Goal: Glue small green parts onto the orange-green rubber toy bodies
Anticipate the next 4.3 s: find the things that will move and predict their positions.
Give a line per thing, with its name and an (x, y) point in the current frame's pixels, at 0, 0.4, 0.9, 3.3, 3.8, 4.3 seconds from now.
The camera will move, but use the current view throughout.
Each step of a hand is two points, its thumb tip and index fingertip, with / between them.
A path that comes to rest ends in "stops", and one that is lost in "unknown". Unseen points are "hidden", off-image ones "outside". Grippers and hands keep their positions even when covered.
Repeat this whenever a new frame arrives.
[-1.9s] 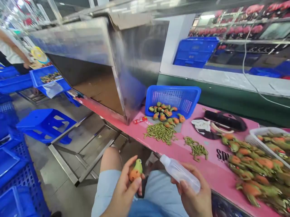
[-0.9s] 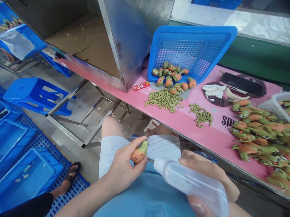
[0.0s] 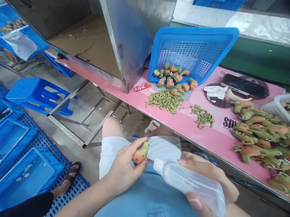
translucent glue squeeze bottle: (191, 183) (190, 180) (188, 176) (225, 93) stops
right hand: (192, 188)/(188, 166) (195, 190)/(186, 163) (189, 182)/(180, 154) (182, 103)/(180, 102) (173, 103)/(174, 101) (175, 108)/(173, 110)

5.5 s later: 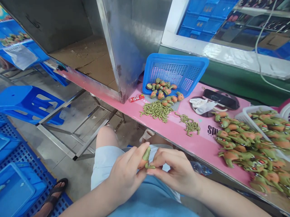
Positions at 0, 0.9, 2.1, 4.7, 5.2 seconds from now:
orange-green rubber toy body: (144, 159) (146, 159) (145, 166) hidden (136, 150)
translucent glue squeeze bottle: (206, 107) (206, 107) (206, 107) (201, 102) (189, 144)
small green toy limb: (150, 167) hidden (150, 174) hidden (133, 142)
left hand: (144, 160)/(150, 145) (148, 161)/(145, 144) (154, 179)/(141, 176) unknown
right hand: (149, 170)/(154, 172) (147, 143)/(147, 169) (150, 162)/(147, 159) (199, 99)/(201, 99) (189, 149)/(185, 139)

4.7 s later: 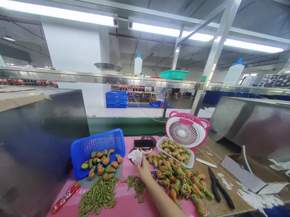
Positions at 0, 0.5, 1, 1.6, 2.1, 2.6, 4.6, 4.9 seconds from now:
translucent glue squeeze bottle: (138, 158) outside hidden hidden hidden hidden (146, 162) (146, 159)
right hand: (134, 159)/(136, 157) outside unknown

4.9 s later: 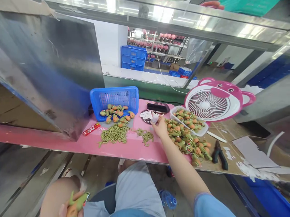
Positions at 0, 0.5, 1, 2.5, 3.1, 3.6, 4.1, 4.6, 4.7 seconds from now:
orange-green rubber toy body: hidden hidden (86, 206) (108, 212) (110, 214) (95, 207) (100, 199) (99, 204) (98, 203)
small green toy limb: hidden hidden (152, 140) (103, 203) (103, 206) (95, 192) (97, 192) (94, 202) (93, 203)
right hand: (152, 119)/(154, 116) (151, 138)/(153, 140) (152, 137)/(154, 139) (104, 199)/(105, 205) (101, 204)/(108, 206) (112, 197)/(107, 189) (103, 206)/(106, 198) (101, 215)/(105, 201) (101, 216)/(104, 200)

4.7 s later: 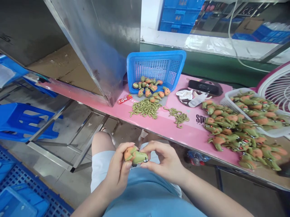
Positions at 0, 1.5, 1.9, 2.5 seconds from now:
orange-green rubber toy body: (135, 156) (265, 118) hidden hidden
right hand: (140, 166)/(140, 155) (249, 110)/(252, 109) (195, 94)/(202, 90) (190, 96)/(193, 93)

